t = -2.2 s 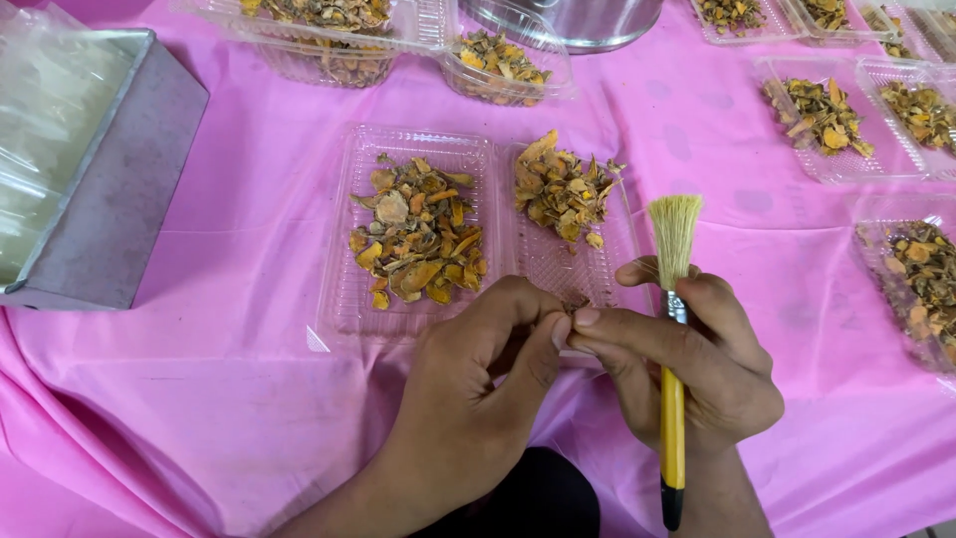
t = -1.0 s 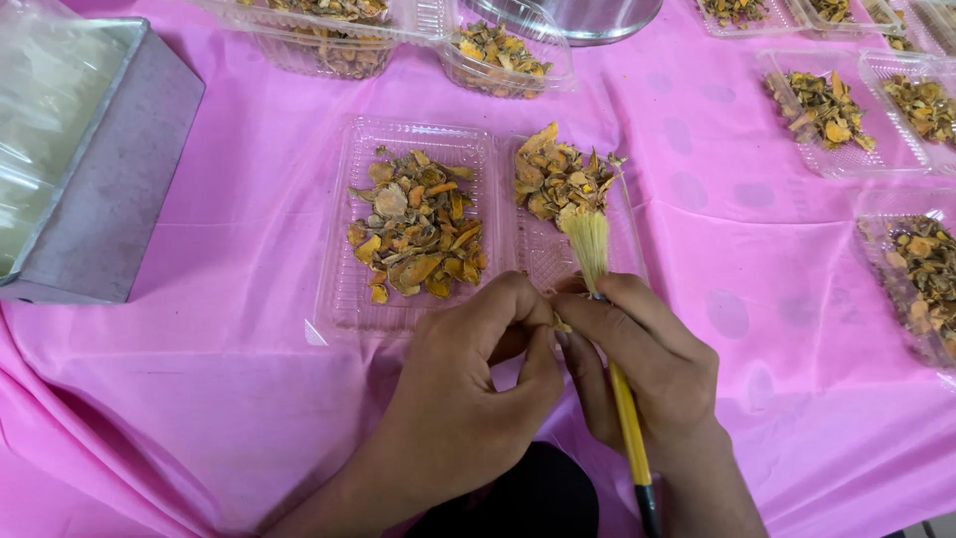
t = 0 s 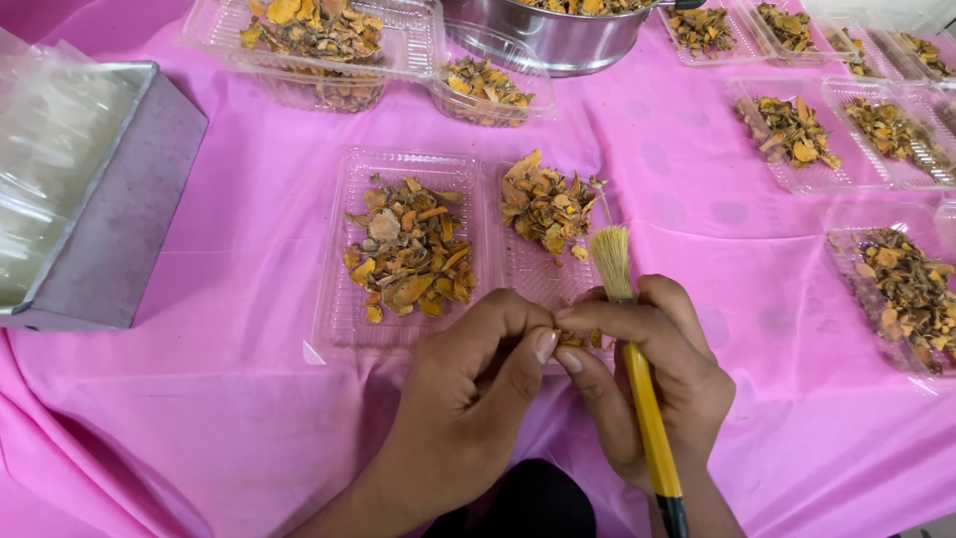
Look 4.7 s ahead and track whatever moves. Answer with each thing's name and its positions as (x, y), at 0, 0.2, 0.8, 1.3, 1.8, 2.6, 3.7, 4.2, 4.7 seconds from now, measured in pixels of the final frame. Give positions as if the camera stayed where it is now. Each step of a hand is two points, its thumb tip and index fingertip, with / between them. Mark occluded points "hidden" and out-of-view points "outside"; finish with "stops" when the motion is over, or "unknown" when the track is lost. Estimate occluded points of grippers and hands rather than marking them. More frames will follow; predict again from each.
yellow-handled paintbrush: (641, 381) (667, 379) (677, 427) (621, 402) (664, 397) (637, 377) (601, 317) (634, 315) (627, 340)
small dried turmeric slice: (562, 335) (576, 347) (530, 321) (560, 353) (577, 354) (547, 331) hidden hidden hidden
thin brown dried root sliver: hidden hidden hidden hidden hidden hidden hidden (544, 306) (537, 326)
left hand: (550, 345)/(557, 363) (567, 362)/(575, 371) (522, 332)/(521, 351) (557, 352)/(549, 378) (570, 371)/(571, 375) (532, 360)/(521, 367) (550, 364)/(525, 362) (532, 358)/(526, 334) (534, 337)/(544, 339)
right hand: (567, 346)/(574, 318) (581, 352)/(589, 329) (611, 382)/(625, 363) (571, 358)/(590, 342) (588, 360)/(590, 335) (578, 328)/(567, 312) (541, 342)/(555, 333) (562, 321)/(554, 307) (543, 338)/(545, 335)

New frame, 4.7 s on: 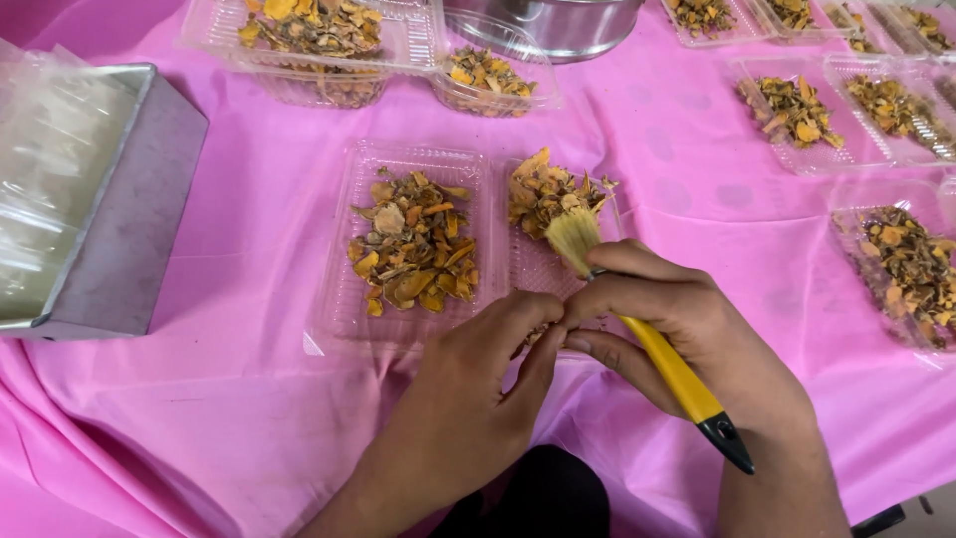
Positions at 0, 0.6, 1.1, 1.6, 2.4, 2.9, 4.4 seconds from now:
yellow-handled paintbrush: (648, 336) (722, 356) (737, 382) (688, 423) (738, 436) (632, 338) (627, 308)
thin brown dried root sliver: (559, 324) (552, 319) (553, 310) hidden hidden (544, 308) hidden
left hand: (557, 336)/(566, 338) (531, 333)/(539, 342) (525, 330)/(534, 331) (512, 323)/(522, 317) (523, 331)/(524, 361) (529, 322)/(542, 322) (529, 371)/(514, 337)
right hand: (564, 336)/(566, 333) (661, 340)/(682, 289) (669, 323)/(670, 310) (638, 345)/(637, 344) (672, 394)/(685, 364) (571, 311)/(552, 303) (572, 342)/(540, 315)

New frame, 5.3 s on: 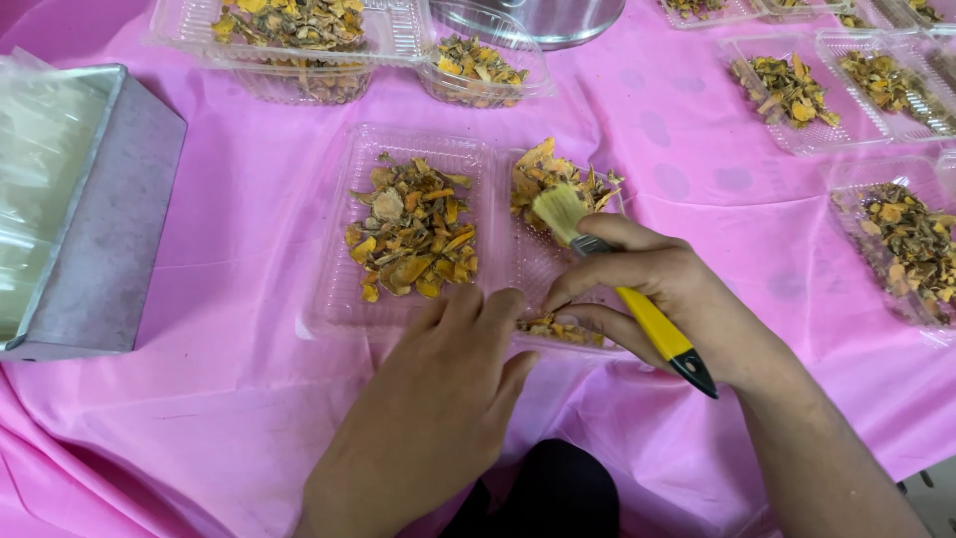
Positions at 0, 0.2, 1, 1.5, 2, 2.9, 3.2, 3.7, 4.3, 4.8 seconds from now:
yellow-handled paintbrush: (627, 291) (640, 298) (667, 310) (660, 307) (661, 317) (661, 412) (676, 411) (629, 351) (717, 453) (711, 401)
small dried turmeric flake: hidden (552, 314) (567, 307) (561, 301) hidden hidden (541, 309) (568, 334) hidden hidden
left hand: (533, 359)/(522, 327) (558, 335)/(547, 330) (563, 329)/(557, 335) (557, 336)/(559, 323) (544, 312)/(539, 330) (534, 325)/(537, 326) (534, 331)/(534, 345) (552, 342)/(544, 366) (542, 346)/(531, 370) (537, 339)/(530, 362)
right hand: (557, 322)/(542, 311) (564, 323)/(555, 299) (588, 305)/(582, 292) (576, 308)/(576, 290) (613, 297)/(611, 260) (615, 380)/(627, 346) (635, 376)/(646, 346) (581, 335)/(588, 302) (639, 427)/(668, 368) (636, 358)/(622, 343)

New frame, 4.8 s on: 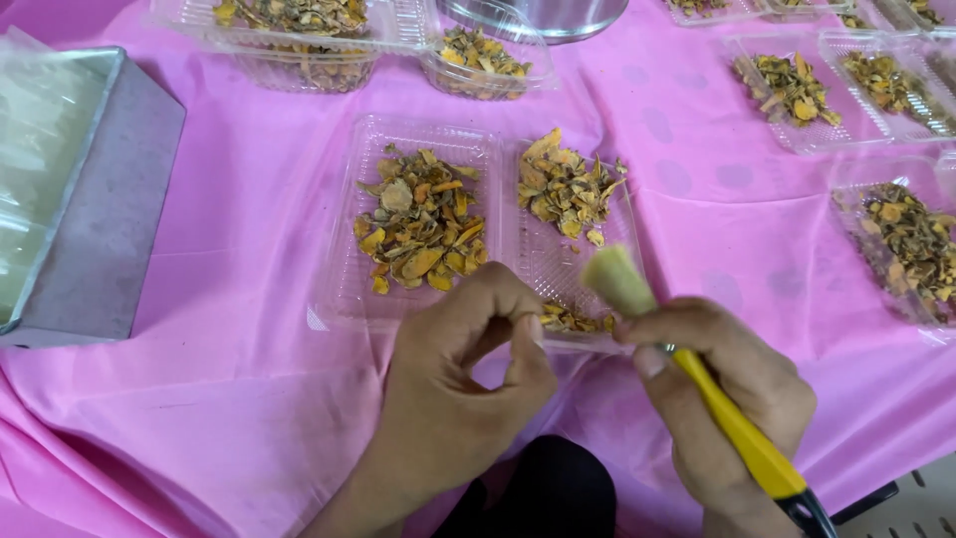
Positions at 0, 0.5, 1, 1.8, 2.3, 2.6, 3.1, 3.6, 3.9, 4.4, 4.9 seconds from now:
yellow-handled paintbrush: (710, 393) (647, 338) (651, 356) (616, 288) (614, 285) (601, 284) (654, 281) (665, 302) (670, 335) (669, 424) (712, 456)
tiny dried turmeric chip: hidden hidden hidden hidden hidden hidden (558, 290) (563, 299) (556, 309) (558, 313) (561, 317)
left hand: (536, 330)/(530, 353) (563, 320)/(557, 342) (575, 363)/(547, 384) (543, 351)/(543, 305) (552, 351)/(545, 296) (549, 349)/(539, 316) (544, 309)/(548, 302) (553, 307)/(561, 316) (537, 331)/(538, 334) (526, 315)/(527, 334) (543, 322)/(539, 352)
right hand: (635, 350)/(621, 335) (576, 323)/(577, 323) (580, 379)/(574, 374) (564, 323)/(531, 301) (558, 322)/(540, 310) (556, 321)/(549, 313) (573, 298)/(570, 282) (579, 309)/(578, 290) (616, 314)/(617, 268) (631, 395)/(641, 368) (661, 428)/(678, 386)

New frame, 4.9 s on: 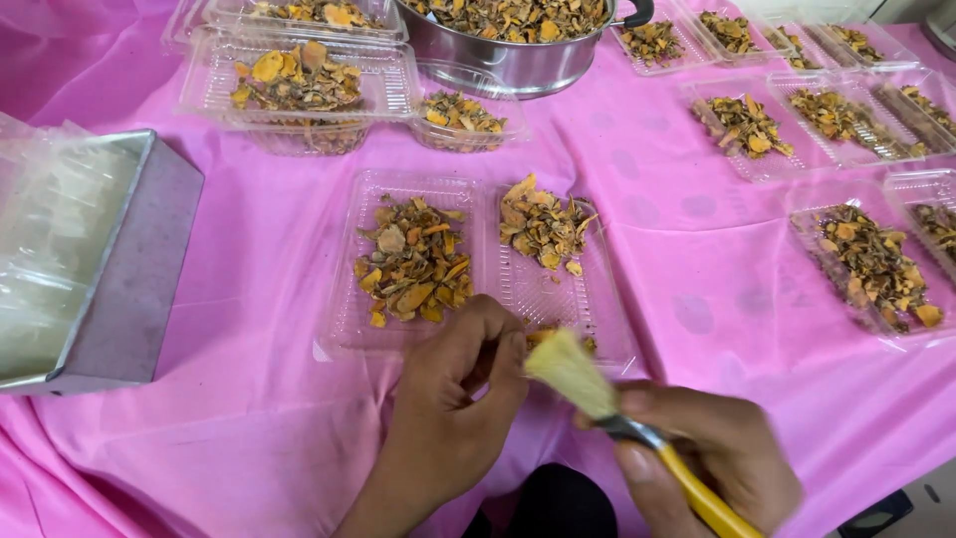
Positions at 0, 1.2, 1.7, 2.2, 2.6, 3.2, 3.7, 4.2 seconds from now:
yellow-handled paintbrush: (665, 453) (593, 306) (595, 299) (629, 326) (737, 396) (627, 381) (744, 442) (605, 320)
thin orange turmeric sliver: hidden hidden hidden (548, 329) (534, 322) (554, 360) (537, 331) (549, 332)
left hand: (519, 343)/(516, 369) (509, 379)/(510, 387) (522, 368)/(519, 347) (538, 347)/(544, 349) (521, 339)/(517, 354) (542, 368)/(536, 394) (523, 345)/(516, 378) (544, 351)/(542, 369)
right hand: (621, 430)/(634, 393) (552, 332)/(527, 319) (545, 328)/(532, 313) (571, 323)/(553, 295) (687, 364)/(674, 330) (565, 369)/(567, 347) (703, 414)/(691, 371) (550, 322)/(542, 316)

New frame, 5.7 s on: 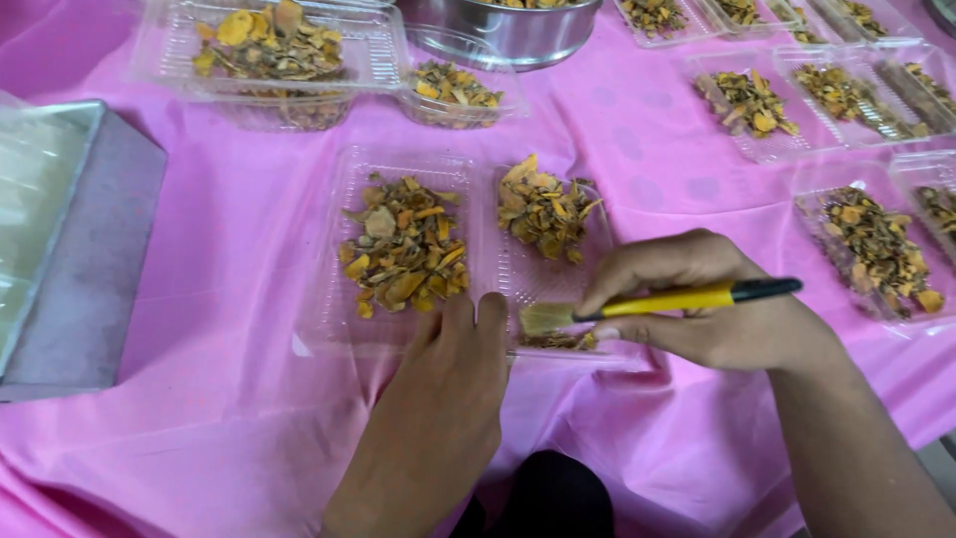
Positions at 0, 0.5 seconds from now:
yellow-handled paintbrush: (660, 303) (730, 285)
left hand: (455, 379)/(499, 343) (448, 370)/(478, 373)
right hand: (596, 329)/(577, 316) (680, 286)/(631, 287)

